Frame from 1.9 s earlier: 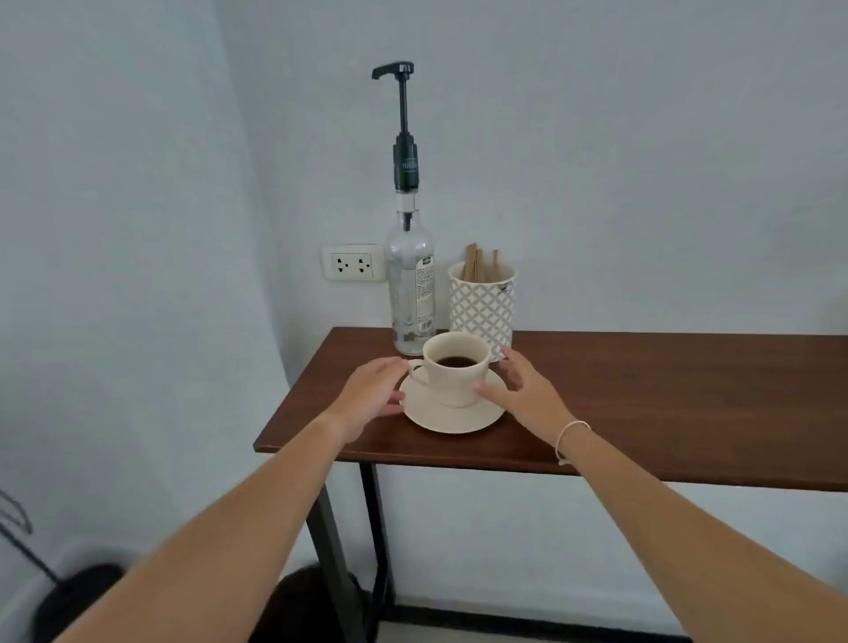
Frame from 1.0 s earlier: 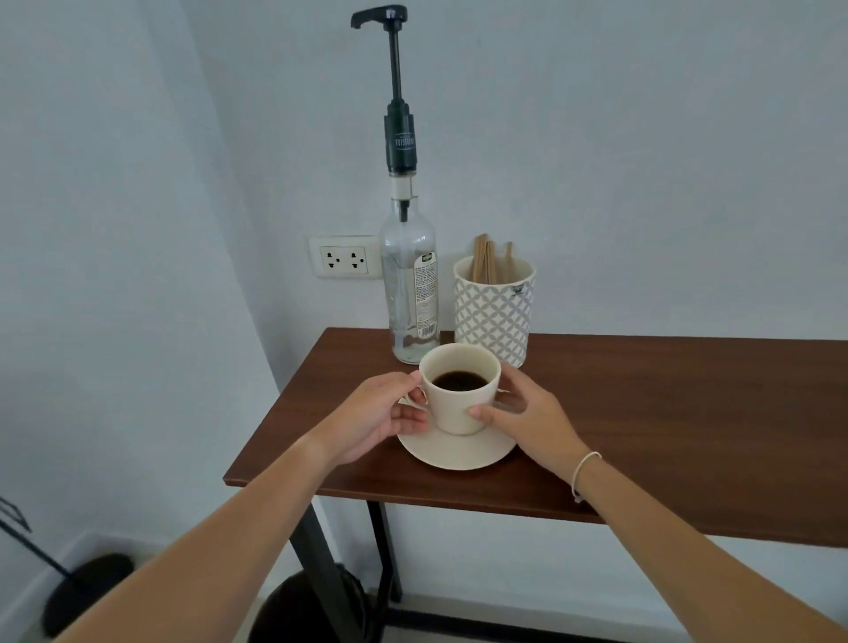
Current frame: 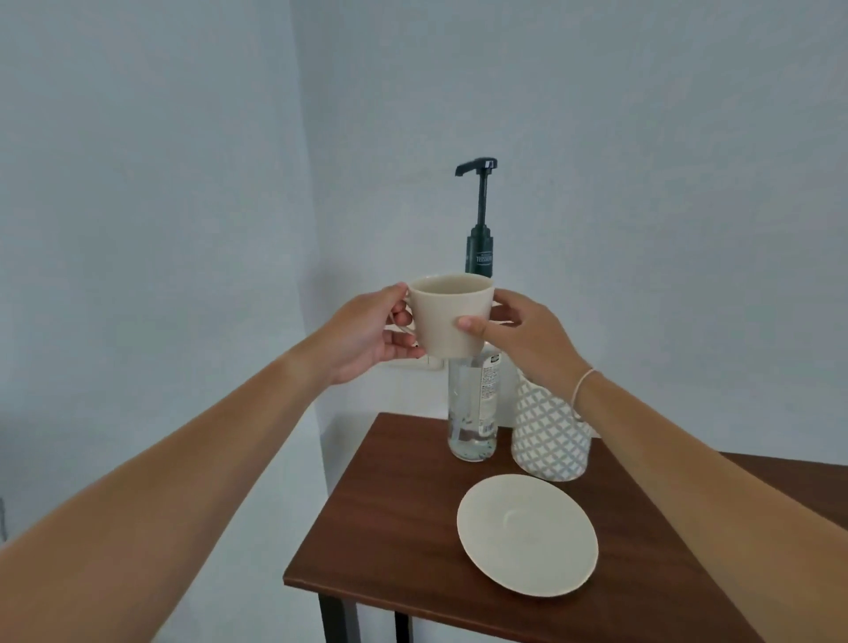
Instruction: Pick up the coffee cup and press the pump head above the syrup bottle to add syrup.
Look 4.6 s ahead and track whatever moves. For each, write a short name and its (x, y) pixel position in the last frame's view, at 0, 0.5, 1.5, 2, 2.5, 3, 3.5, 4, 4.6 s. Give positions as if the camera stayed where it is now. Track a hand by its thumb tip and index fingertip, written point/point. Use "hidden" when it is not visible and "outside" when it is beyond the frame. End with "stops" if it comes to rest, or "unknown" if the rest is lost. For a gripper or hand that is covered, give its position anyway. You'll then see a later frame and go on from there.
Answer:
cream coffee cup: (450, 316) (446, 248) (454, 231) (456, 232) (457, 237) stops
black syrup pump head: (478, 166) (478, 166) (471, 167) (469, 170) (466, 178) (465, 186) (465, 178) (464, 170) (463, 181)
left hand: (407, 285)/(407, 309) (405, 219)/(400, 240) (415, 203)/(405, 222) (416, 205)/(409, 223) (415, 210)/(410, 229) (413, 216)/(408, 235) (412, 217)/(407, 236) (409, 205)/(403, 225) (410, 212)/(403, 231)
right hand: (456, 316)/(468, 291) (498, 189)/(485, 219) (470, 165)/(464, 181) (471, 167)/(466, 183) (473, 174)/(467, 190) (474, 181)/(458, 194) (470, 174)/(468, 192) (468, 166)/(465, 183) (473, 177)/(465, 189)

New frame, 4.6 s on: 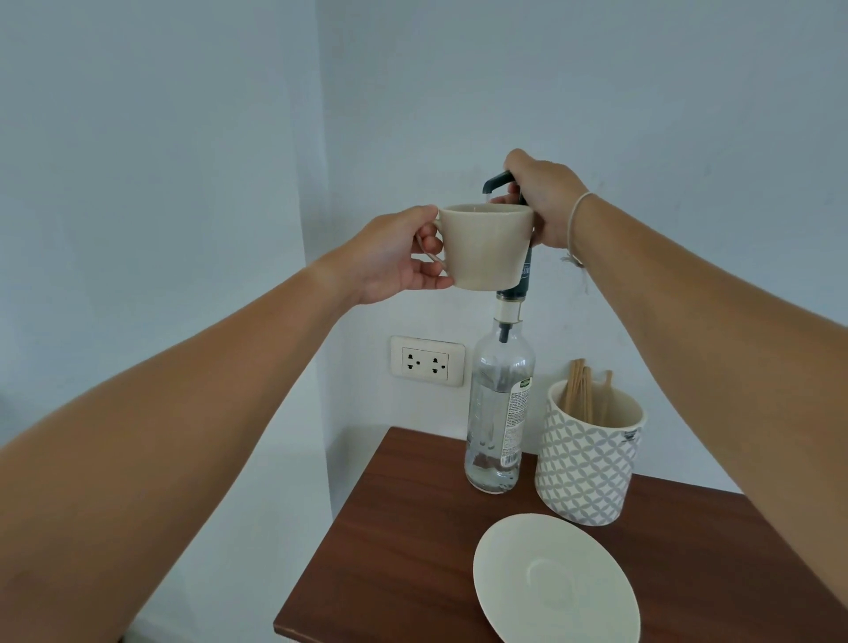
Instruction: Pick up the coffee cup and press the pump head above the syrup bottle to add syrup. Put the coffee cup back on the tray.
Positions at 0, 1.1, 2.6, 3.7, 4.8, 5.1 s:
cream coffee cup: (485, 247) (482, 263) (482, 249) (483, 251) (540, 381) (544, 434)
black syrup pump head: (502, 179) (500, 197) (501, 186) (507, 166) (524, 166) (524, 166)
left hand: (438, 214)/(430, 235) (437, 230)/(431, 252) (437, 216)/(434, 237) (435, 219)/(429, 244) (487, 341)/(481, 373) (494, 393)/(487, 426)
right hand: (513, 174)/(504, 188) (510, 189)/(502, 203) (509, 183)/(495, 193) (508, 148)/(503, 183) (569, 389)/(548, 364) (564, 453)/(557, 419)

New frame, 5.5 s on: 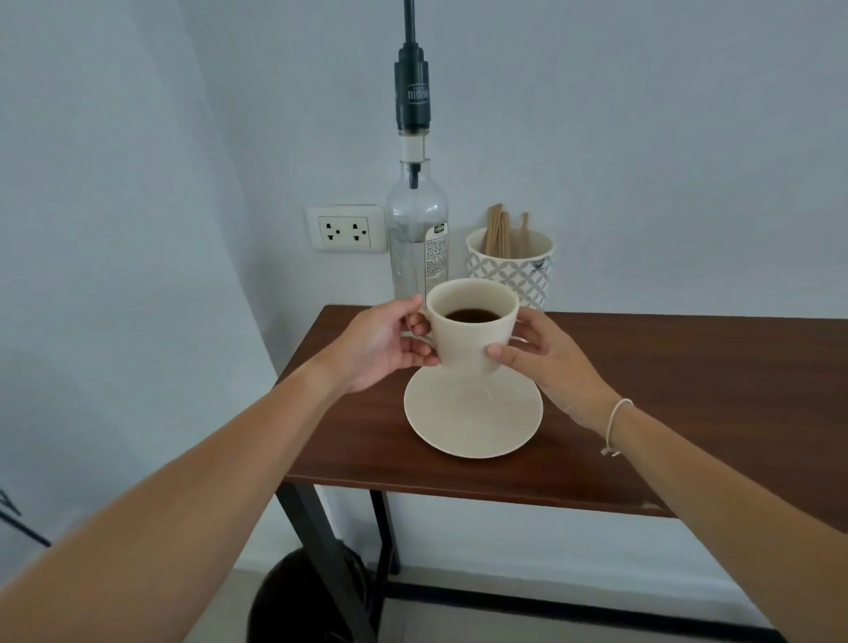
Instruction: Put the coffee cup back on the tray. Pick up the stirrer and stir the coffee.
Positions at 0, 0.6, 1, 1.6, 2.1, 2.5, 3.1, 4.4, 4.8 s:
cream coffee cup: (470, 326) (477, 371) stops
wooden stirrer: (523, 235) (523, 235) (523, 235) (523, 235) (523, 235) (521, 239) (542, 143) (493, 309) (487, 308)
left hand: (424, 298)/(416, 324) (431, 341)/(426, 368) stops
right hand: (486, 353)/(494, 312) (488, 406)/(500, 352) (490, 407)/(501, 354) (540, 279)/(531, 272) (521, 206)/(523, 205) (518, 217)/(540, 218) (590, 74)/(588, 81) (483, 247)/(487, 258) (479, 245)/(483, 258)

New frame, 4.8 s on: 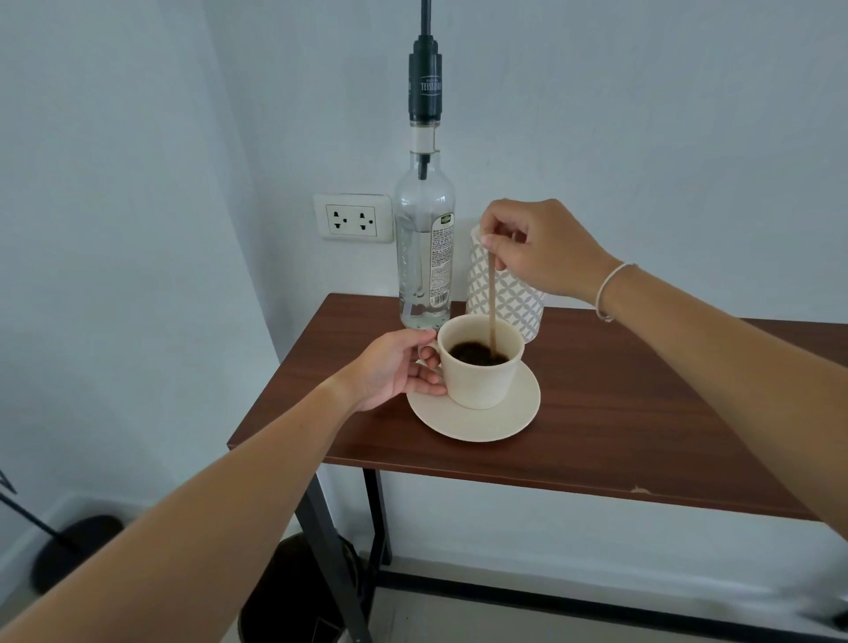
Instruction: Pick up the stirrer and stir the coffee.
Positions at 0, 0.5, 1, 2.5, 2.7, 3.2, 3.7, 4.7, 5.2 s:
wooden stirrer: (492, 297) (487, 304) (468, 300) (480, 288) (476, 303) (473, 303) (490, 302) (485, 286) (465, 260)
left hand: (434, 333)/(429, 356) (436, 333)/(430, 357) (434, 334)/(429, 357) (434, 334)/(429, 357) (435, 333)/(429, 357) (434, 333)/(429, 356) (434, 332)/(429, 357) (416, 331)/(424, 348) (330, 310)/(344, 312)
right hand: (486, 236)/(490, 249) (475, 245)/(480, 261) (464, 242)/(467, 260) (485, 227)/(488, 242) (476, 236)/(479, 256) (477, 233)/(476, 252) (495, 225)/(496, 248) (531, 209)/(520, 233) (553, 166)/(541, 189)

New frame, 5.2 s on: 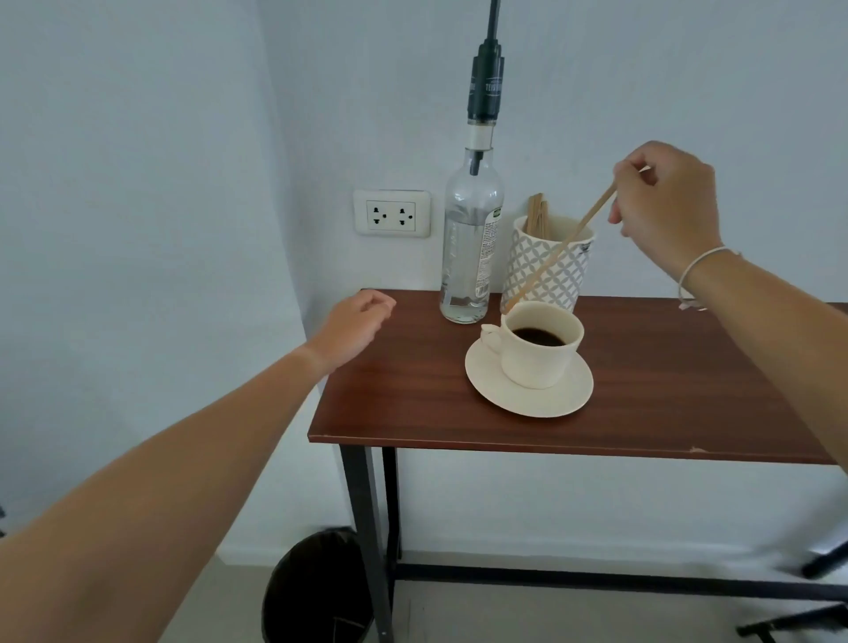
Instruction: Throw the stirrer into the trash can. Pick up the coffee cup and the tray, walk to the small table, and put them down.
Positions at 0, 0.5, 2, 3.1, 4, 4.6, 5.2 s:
wooden stirrer: (562, 247) (398, 249) (265, 450) hidden hidden hidden hidden
left hand: (389, 302)/(399, 304) (266, 288)/(271, 269) (228, 287)/(251, 246) (226, 289)/(251, 250) (382, 292)/(398, 250) (467, 358)/(453, 340) (491, 386)/(487, 369)
right hand: (630, 161)/(612, 182) (460, 172)/(447, 191) (286, 404)/(296, 416) (264, 372)/(283, 377) (516, 256)/(527, 271) (591, 349)/(598, 354) (568, 378)/(576, 371)

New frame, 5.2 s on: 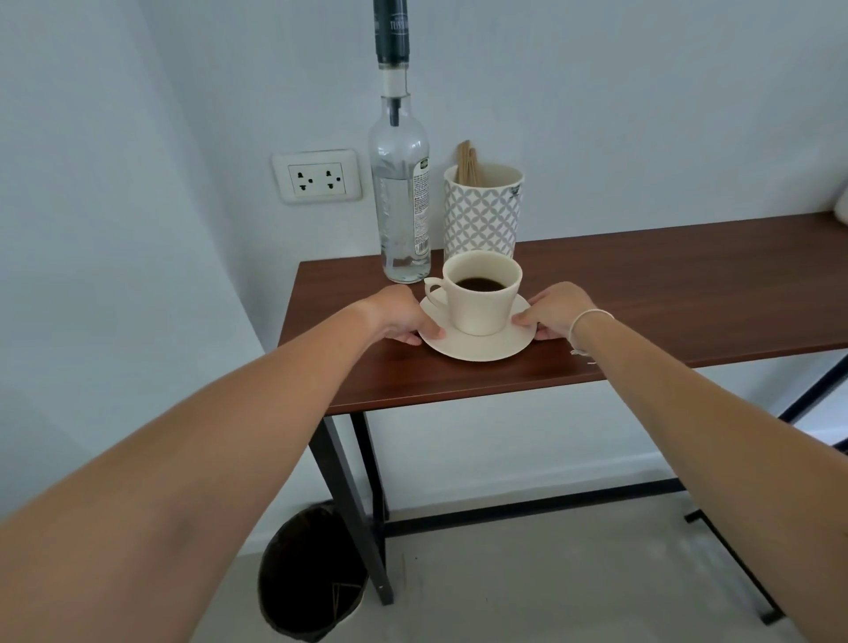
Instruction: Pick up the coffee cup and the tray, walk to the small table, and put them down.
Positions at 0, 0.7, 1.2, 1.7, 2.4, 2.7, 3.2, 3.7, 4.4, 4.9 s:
cream coffee cup: (481, 293) (473, 290) (455, 287) (322, 338) hidden hidden hidden hidden hidden hidden
cream saucer: (477, 326) (468, 323) (448, 321) (330, 377) outside hidden hidden hidden hidden hidden
left hand: (441, 340)/(436, 325) (428, 338)/(436, 321) (407, 329)/(412, 309) (283, 402)/(281, 378) unknown
right hand: (513, 321)/(520, 315) (504, 323)/(509, 313) (482, 323)/(485, 313) (374, 362)/(375, 350) outside unknown

